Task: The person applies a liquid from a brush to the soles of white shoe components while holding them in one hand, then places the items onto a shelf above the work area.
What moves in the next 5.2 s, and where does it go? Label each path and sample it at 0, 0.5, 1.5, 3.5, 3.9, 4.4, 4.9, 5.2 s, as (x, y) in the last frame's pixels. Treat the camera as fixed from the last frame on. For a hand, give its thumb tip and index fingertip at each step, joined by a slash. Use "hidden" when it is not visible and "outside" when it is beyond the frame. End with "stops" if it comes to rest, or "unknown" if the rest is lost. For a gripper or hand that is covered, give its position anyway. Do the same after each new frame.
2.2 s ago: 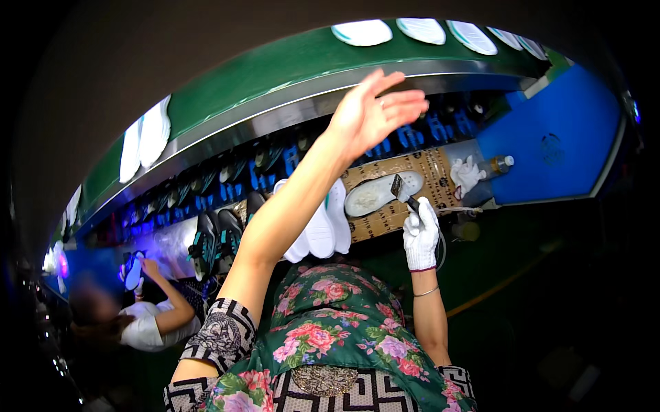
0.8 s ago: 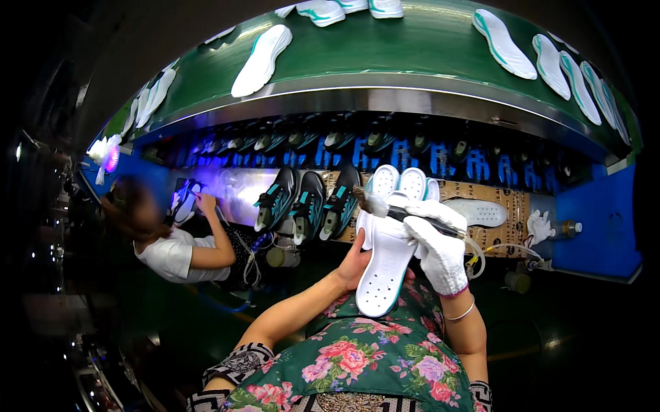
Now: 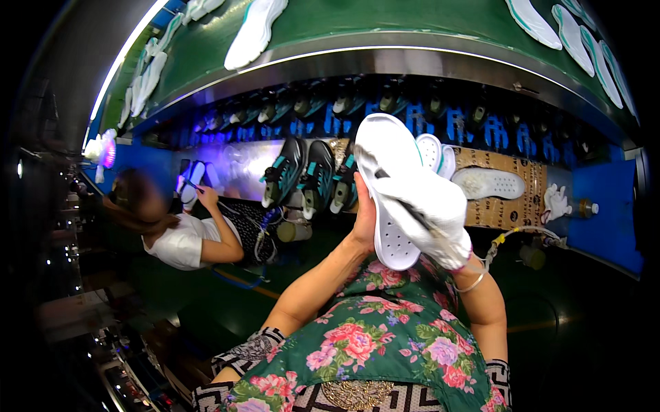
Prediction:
glue brush with feed tube: (392, 194) (403, 155) (376, 205) (411, 178) (418, 178) (419, 146) (405, 160) (407, 166)
white sole with teal trim: (392, 191) (382, 174) (354, 136) (385, 175) (405, 171) (406, 173) (405, 158) (402, 150)
left hand: (353, 170)/(407, 162) (340, 156)/(395, 144) (303, 128)/(381, 132) (381, 168)/(406, 168) (369, 183)/(408, 157) (371, 168)/(414, 157) (373, 163)/(420, 154) (363, 153)/(418, 140)
right hand: (398, 195)/(392, 179) (412, 185)/(409, 170) (382, 218)/(374, 209) (423, 186)/(421, 175) (428, 193)/(429, 179) (429, 185)/(429, 162) (410, 195)/(417, 172) (413, 195)/(414, 175)

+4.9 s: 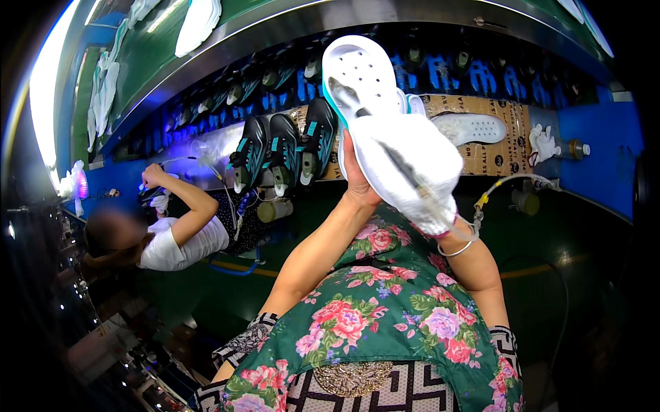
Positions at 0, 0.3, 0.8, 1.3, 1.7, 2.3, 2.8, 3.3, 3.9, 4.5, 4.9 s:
glue brush with feed tube: (365, 117) (369, 124) (379, 132) (368, 176) (372, 179) (413, 129) (491, 142) (458, 147) (475, 111) (374, 140) (363, 102)
white sole with teal trim: (367, 115) (361, 106) (346, 89) (369, 97) (402, 91) (393, 108) (436, 16) outside stops
white sole with teal trim: (198, 25) (198, 25) (198, 25) (198, 25) (198, 25) (198, 25) (198, 25) (198, 25) (259, 157) (368, 189) (359, 151)
left hand: (334, 126)/(387, 108) (321, 117)/(381, 93) (298, 100)/(380, 83) (319, 73)/(396, 78) (339, 62)/(387, 69) (344, 88)/(395, 95) (345, 20)/(438, 10) (305, 9)/outside (187, 132)/(185, 115) (324, 159)/(392, 160) (312, 138)/(375, 118)
right hand: (378, 155)/(381, 129) (381, 154)/(379, 132) (382, 170)/(376, 151) (383, 192)/(380, 175) (383, 199)/(375, 186) (427, 140)/(424, 127) (506, 153)/(505, 141) (473, 152)/(471, 143) (494, 116)/(483, 107) (392, 150)/(389, 135) (375, 131)/(367, 116)

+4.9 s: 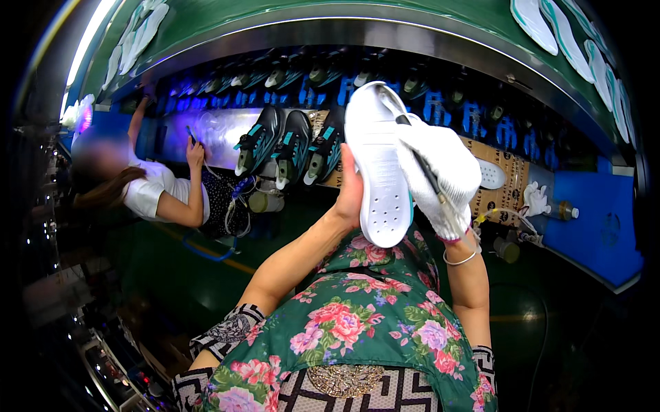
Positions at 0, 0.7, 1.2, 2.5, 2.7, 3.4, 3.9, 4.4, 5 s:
glue brush with feed tube: (404, 122) (392, 137) (356, 183) (356, 186) (362, 184) (420, 129) (409, 153) (421, 115) (403, 143)
white sole with teal trim: (379, 165) (369, 150) (340, 122) (387, 139) (387, 146) (391, 134) (401, 148) (394, 151) (373, 134)
left hand: (339, 140)/(399, 140) (318, 126)/(383, 121) (292, 117)/(375, 116) (397, 107)/(399, 132) (413, 123)/(398, 130) (375, 112)/(403, 112) (350, 135)/(389, 126) (366, 147)/(405, 140) (346, 129)/(400, 121)
right hand: (406, 150)/(405, 135) (395, 167)/(394, 150) (372, 203)/(362, 192) (368, 206)/(360, 196) (373, 200)/(365, 191) (432, 136)/(432, 127) (419, 167)/(421, 154) (421, 159)/(426, 135) (403, 171)/(410, 150)

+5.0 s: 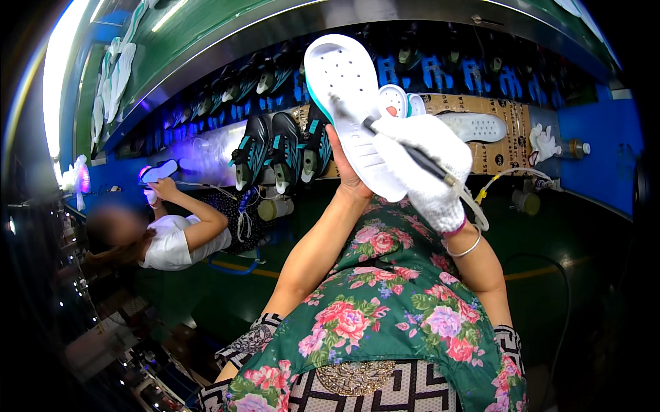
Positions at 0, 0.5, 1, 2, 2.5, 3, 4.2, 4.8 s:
glue brush with feed tube: (371, 125) (357, 157) (370, 159) (441, 86) (480, 148) (478, 158) (484, 148) (469, 121)
white sole with teal trim: (356, 117) (339, 94) (365, 97) (389, 122) outside outside stops
white sole with teal trim: hidden hidden hidden (114, 74) (114, 74) hidden (175, 12) (328, 184)
left hand: (319, 124)/(375, 98) (303, 107)/(379, 88) (314, 80)/(392, 77) (344, 104)/(399, 107) outside outside (160, 36)/(156, 40) (303, 117)/(319, 117)
right hand: (381, 154)/(381, 130) (378, 173)/(368, 152) (383, 184)/(376, 172) (442, 121)/(440, 105) (496, 157)/(496, 147) (493, 168)/(490, 160) (496, 156)/(494, 148) (494, 122)/(482, 113)

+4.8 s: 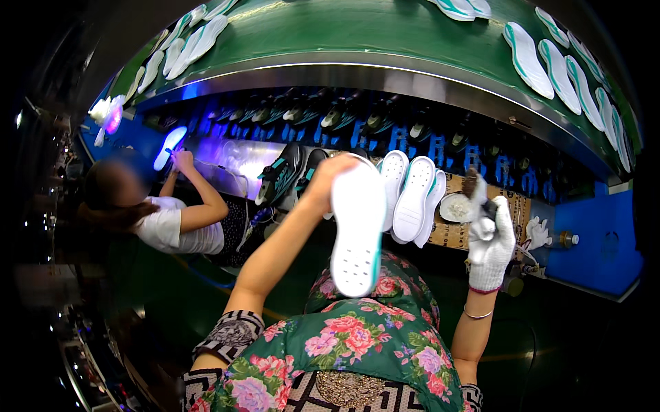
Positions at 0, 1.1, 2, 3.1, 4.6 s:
glue brush with feed tube: (486, 204) (425, 186) (406, 209) (390, 223) (424, 201)
white sole with teal trim: (357, 227) (416, 218) (382, 180) (408, 178) (405, 190)
left hand: (351, 161)/(364, 165) (382, 190)/(429, 187) (335, 157)/(407, 162) (388, 131)/(427, 161) (369, 182)/(403, 169)
right hand: (505, 209)/(497, 199) (426, 215)/(425, 197) (409, 236)/(406, 221) (395, 246)/(390, 237) (430, 214)/(435, 203)

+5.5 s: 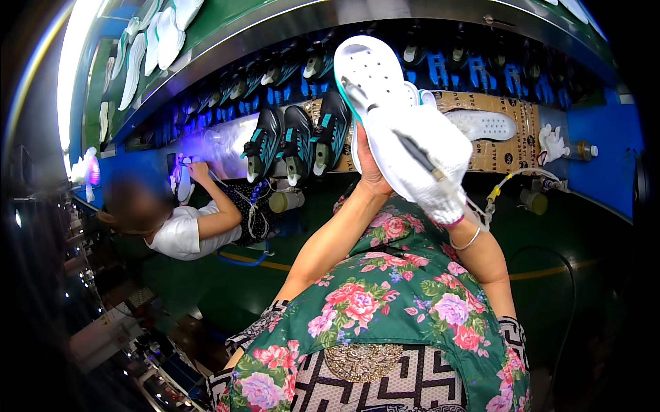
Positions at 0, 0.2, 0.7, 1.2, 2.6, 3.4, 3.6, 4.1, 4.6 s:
glue brush with feed tube: (375, 112) (385, 107) (374, 141) (370, 163) (484, 130) (462, 157) (474, 147) (483, 122) (427, 123)
white sole with teal trim: (379, 115) (367, 107) (354, 91) (370, 88) (406, 51) outside stops
white sole with teal trim: (187, 10) (187, 10) (187, 10) (187, 10) (187, 10) (187, 10) (187, 10) (175, 29) (382, 193)
left hand: (351, 120)/(395, 97) (338, 113)/(384, 91) (310, 97)/(378, 74) (315, 76)/(392, 65) (296, 97)/(411, 49) outside outside (168, 68)/(160, 68) (352, 117)/(382, 122)
right hand: (394, 142)/(399, 119) (395, 140)/(393, 118) (391, 156)/(380, 138) (391, 172)/(383, 161) (499, 140)/(497, 128) (476, 161)/(474, 153) (489, 152)/(485, 143) (500, 122)/(491, 115) (449, 120)/(439, 107)

